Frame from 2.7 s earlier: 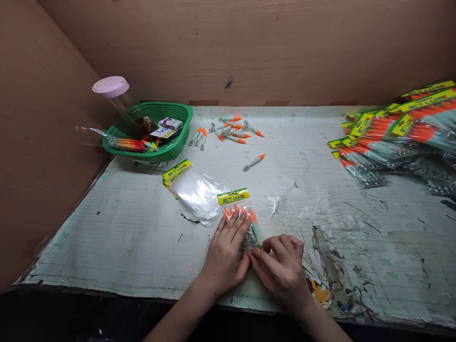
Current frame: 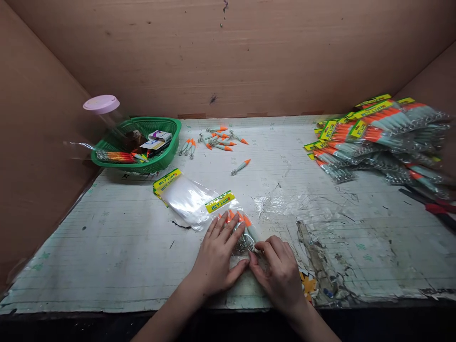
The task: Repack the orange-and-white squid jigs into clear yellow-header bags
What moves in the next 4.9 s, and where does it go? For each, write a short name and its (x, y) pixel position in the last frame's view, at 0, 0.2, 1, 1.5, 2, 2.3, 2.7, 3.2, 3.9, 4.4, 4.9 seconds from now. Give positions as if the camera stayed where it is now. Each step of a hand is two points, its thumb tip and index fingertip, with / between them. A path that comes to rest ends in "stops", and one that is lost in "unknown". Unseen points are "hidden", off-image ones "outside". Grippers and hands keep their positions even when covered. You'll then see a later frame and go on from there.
clear bag with yellow header: (232, 223) (233, 222) (232, 219) (231, 220) (230, 220) (229, 221) (229, 222) (230, 221) (230, 216) (228, 215) (237, 214)
orange-and-white squid jig: hidden hidden (247, 223) (247, 223) (247, 223) (247, 223) (247, 223) (247, 223) (247, 223) (245, 222) (278, 220)
left hand: (243, 257)/(247, 225) (246, 255)/(246, 220) (255, 251)/(247, 212) (247, 257)/(242, 215) (245, 252)/(243, 215) (247, 249)/(242, 215) (248, 248)/(241, 215) (254, 253)/(241, 213) (210, 232)/(209, 222) (234, 216)/(233, 220) (237, 221)/(242, 210)
right hand: (258, 250)/(255, 251) (265, 255)/(262, 257) (304, 234)/(303, 231) (262, 244)/(259, 244) (257, 242)/(255, 243) (256, 242)/(251, 239) (262, 248)/(259, 244) (260, 244)/(257, 240) (248, 239)/(244, 238) (249, 242)/(239, 242) (278, 243)/(268, 238)

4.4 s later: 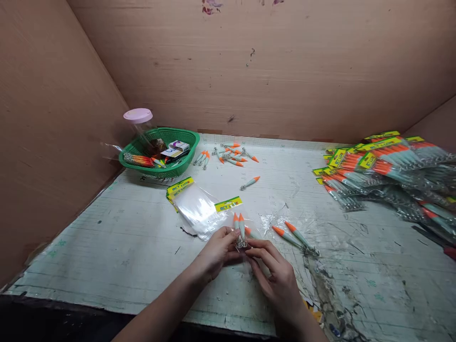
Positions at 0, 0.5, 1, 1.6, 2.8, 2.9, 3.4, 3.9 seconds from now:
clear bag with yellow header: (237, 227) (246, 228) (241, 229) (245, 234) (234, 225) stops
orange-and-white squid jig: (254, 237) (287, 238) (277, 264) (263, 303) (264, 264) (256, 254) (244, 223) (239, 220)
left hand: (242, 229)/(240, 233) (246, 234)/(251, 224) (245, 230)/(248, 224) (240, 220)/(242, 212) (235, 212)/(243, 210) (236, 213)/(244, 212) (236, 216)/(247, 212) (240, 223)/(245, 210)
right hand: (256, 257)/(246, 256) (286, 261)/(277, 254) (273, 245)/(267, 242) (278, 237)/(278, 228) (288, 308)/(278, 299) (275, 287)/(263, 282) (271, 255)/(260, 239) (267, 250)/(260, 240)

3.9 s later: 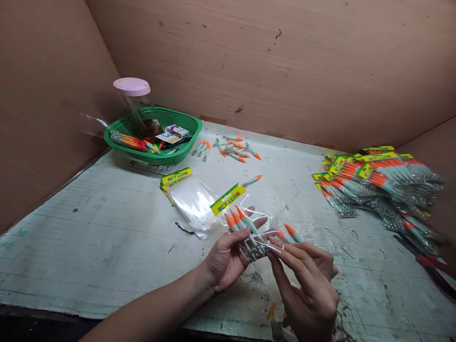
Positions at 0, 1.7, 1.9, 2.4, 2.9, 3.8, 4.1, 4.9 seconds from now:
orange-and-white squid jig: hidden (283, 255) (261, 232) (257, 226) (255, 226) (264, 232) (266, 235) (259, 232)
orange-and-white squid jig: (249, 223) (237, 221) stops
left hand: (249, 226)/(253, 211) (239, 214)/(244, 210) (242, 215)/(246, 212) stops
right hand: (277, 257)/(273, 248) (305, 287)/(303, 271) (280, 260)/(277, 242) (275, 258)/(270, 251) (276, 255)/(269, 246) (283, 254)/(283, 247) (286, 257)/(285, 251) (273, 257)/(274, 253)

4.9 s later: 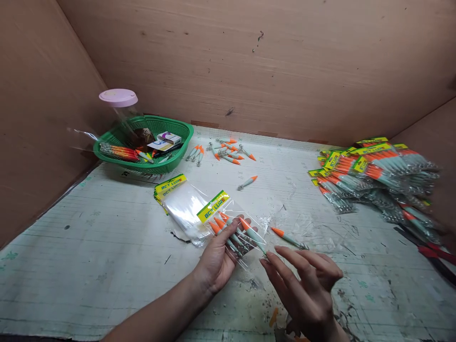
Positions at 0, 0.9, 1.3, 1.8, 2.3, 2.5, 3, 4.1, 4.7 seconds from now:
orange-and-white squid jig: (254, 237) (249, 230) (249, 228) (247, 228) (249, 230) (248, 229) (249, 230) (251, 227) (244, 227)
left hand: (237, 222)/(241, 217) (237, 222)/(240, 216) (235, 221)/(238, 214) (239, 222)/(238, 214) (236, 222)/(239, 218) (237, 222)/(241, 219) (236, 221)/(239, 217) (244, 228)/(245, 221) (244, 229)/(243, 222)
right hand: (270, 261)/(270, 257) (271, 253)/(273, 250) (267, 251)/(267, 241) (264, 250)/(266, 242) (270, 253)/(263, 240) (269, 251)/(264, 242) (268, 257)/(273, 248) (272, 253)/(269, 247) (272, 255)/(267, 245)

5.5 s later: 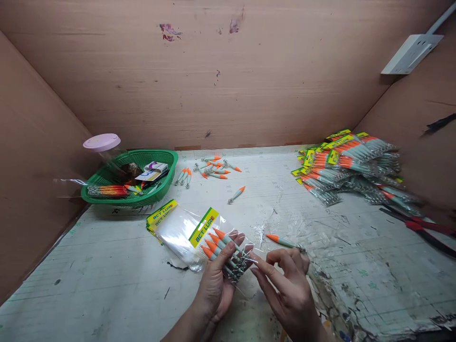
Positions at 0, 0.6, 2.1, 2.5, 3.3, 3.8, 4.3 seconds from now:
orange-and-white squid jig: (284, 243) (284, 243) (284, 243) (284, 243) (267, 251) (254, 257) (251, 257)
right hand: (262, 268)/(253, 257) (301, 257)/(296, 241) (260, 258)/(257, 254) (276, 267)/(269, 262) unknown

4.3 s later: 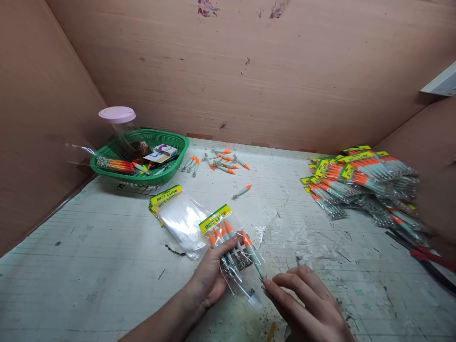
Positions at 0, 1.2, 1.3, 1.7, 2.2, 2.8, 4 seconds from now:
clear bag with yellow header: (229, 244) (233, 247) (233, 246) (232, 246) (244, 254) stops
orange-and-white squid jig: (234, 236) (238, 240) (239, 239) (238, 240) (249, 253) stops
orange-and-white squid jig: (253, 256) (250, 248) (250, 248) (247, 244) (256, 251) (255, 255) (255, 255)
orange-and-white squid jig: (228, 239) (233, 244) (233, 243) (232, 244) (244, 255) stops
left hand: (239, 238)/(241, 234) (245, 244)/(249, 244) (245, 244)/(248, 243) (248, 245)/(246, 243) (247, 271)/(236, 232) (232, 306)/(251, 284) (226, 304)/(241, 297)
right hand: (284, 301)/(267, 286) (276, 279)/(271, 275) (276, 278)/(271, 274) (271, 277)/(264, 275) (272, 283)/(269, 293) (290, 300)/(282, 302) (335, 273)/(327, 263)

